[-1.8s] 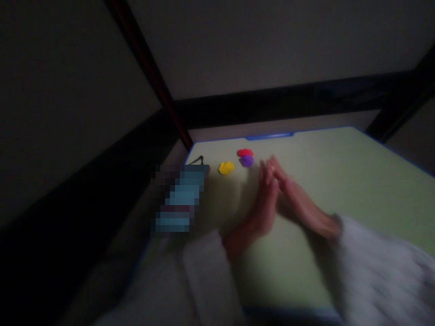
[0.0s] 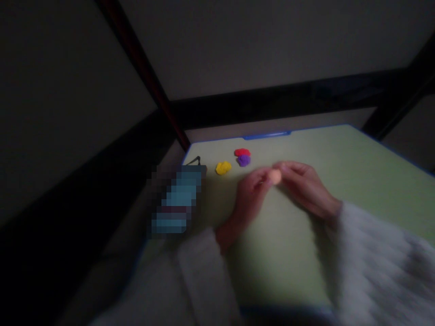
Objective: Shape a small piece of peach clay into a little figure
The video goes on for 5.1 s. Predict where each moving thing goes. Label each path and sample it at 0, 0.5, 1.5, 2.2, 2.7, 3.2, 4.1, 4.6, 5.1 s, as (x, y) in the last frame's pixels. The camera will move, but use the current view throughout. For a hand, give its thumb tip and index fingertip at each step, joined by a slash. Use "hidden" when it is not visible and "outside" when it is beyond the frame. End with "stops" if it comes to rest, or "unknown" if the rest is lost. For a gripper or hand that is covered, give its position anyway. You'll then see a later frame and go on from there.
left hand: (275, 180)/(275, 171) (273, 177)/(275, 170) (275, 180)/(278, 175) (275, 182)/(276, 173) (274, 184)/(272, 172) (275, 184)/(269, 172) (276, 187)/(271, 174) (278, 190)/(273, 174) (279, 190)/(273, 175)

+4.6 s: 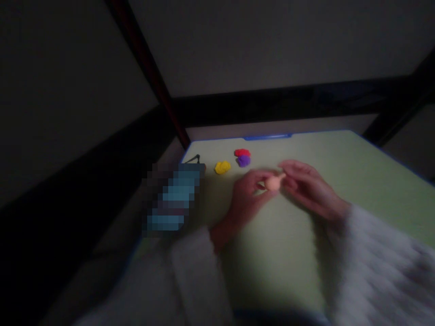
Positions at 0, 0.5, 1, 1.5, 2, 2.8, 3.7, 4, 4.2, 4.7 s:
right hand: (284, 169)/(283, 166) (285, 169)/(285, 166) (285, 175)/(285, 165) (283, 172)/(281, 171) (284, 170)/(284, 171) (284, 177)/(287, 176) (283, 174)/(284, 175) (288, 168)/(284, 166) (287, 168)/(281, 170) (288, 169)/(281, 169)

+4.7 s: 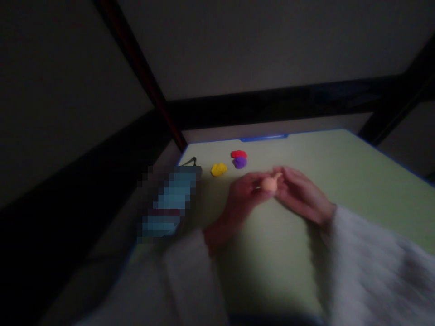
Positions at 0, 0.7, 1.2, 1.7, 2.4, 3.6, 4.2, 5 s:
left hand: (274, 194)/(271, 178) (272, 191)/(273, 181) (272, 186)/(274, 184) (272, 183)/(273, 187) (272, 193)/(266, 179) (274, 195)/(269, 176) (272, 192)/(270, 178) (271, 188)/(266, 176)
right hand: (283, 171)/(276, 171) (284, 173)/(276, 170) (285, 170)/(277, 167) (281, 172)/(275, 169) (276, 182)/(273, 176) (276, 187)/(274, 181) (276, 185)/(275, 181) (271, 181)/(270, 177)

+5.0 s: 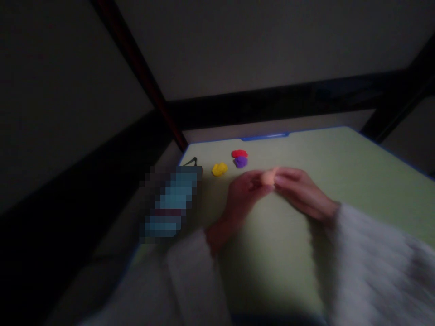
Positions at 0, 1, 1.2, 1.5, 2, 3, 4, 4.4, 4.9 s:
left hand: (273, 187)/(268, 175) (265, 179)/(272, 183) (267, 178)/(274, 185) (272, 181)/(275, 189) (272, 183)/(271, 192) (262, 176)/(266, 191) (267, 180)/(264, 189) (266, 181)/(265, 188) (260, 177)/(260, 183)
right hand: (273, 180)/(271, 177) (272, 185)/(271, 188) (272, 184)/(271, 189) (272, 187)/(270, 187) (273, 184)/(271, 191) (270, 192)/(271, 193) (270, 195)/(270, 199) (272, 194)/(270, 199) (266, 189)/(271, 201)

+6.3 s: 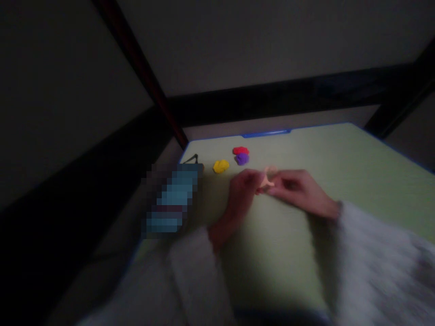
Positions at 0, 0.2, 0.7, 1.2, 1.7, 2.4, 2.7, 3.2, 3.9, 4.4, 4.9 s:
left hand: (263, 174)/(263, 182) (264, 176)/(264, 183) (262, 174)/(262, 181) (264, 175)/(265, 181) (265, 175)/(264, 179) (260, 173)/(260, 178) (264, 175)/(263, 174) (267, 176)/(266, 174) stops
right hand: (268, 192)/(274, 195) (270, 191)/(270, 193) (268, 188)/(272, 193) (268, 182)/(272, 195) (267, 180)/(269, 194) (270, 187)/(276, 191) (272, 183)/(270, 180) (271, 184)/(269, 182) (274, 179)/(273, 184) (277, 174)/(278, 178) (275, 174)/(278, 177)

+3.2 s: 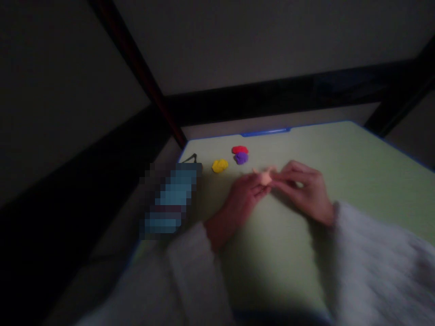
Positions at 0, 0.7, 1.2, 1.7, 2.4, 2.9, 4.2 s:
right hand: (270, 184)/(267, 182) (273, 179)/(272, 183) (276, 174)/(277, 177) (274, 173)/(277, 176) (275, 170)/(275, 182) (269, 175)/(274, 188) (268, 179)/(271, 180)

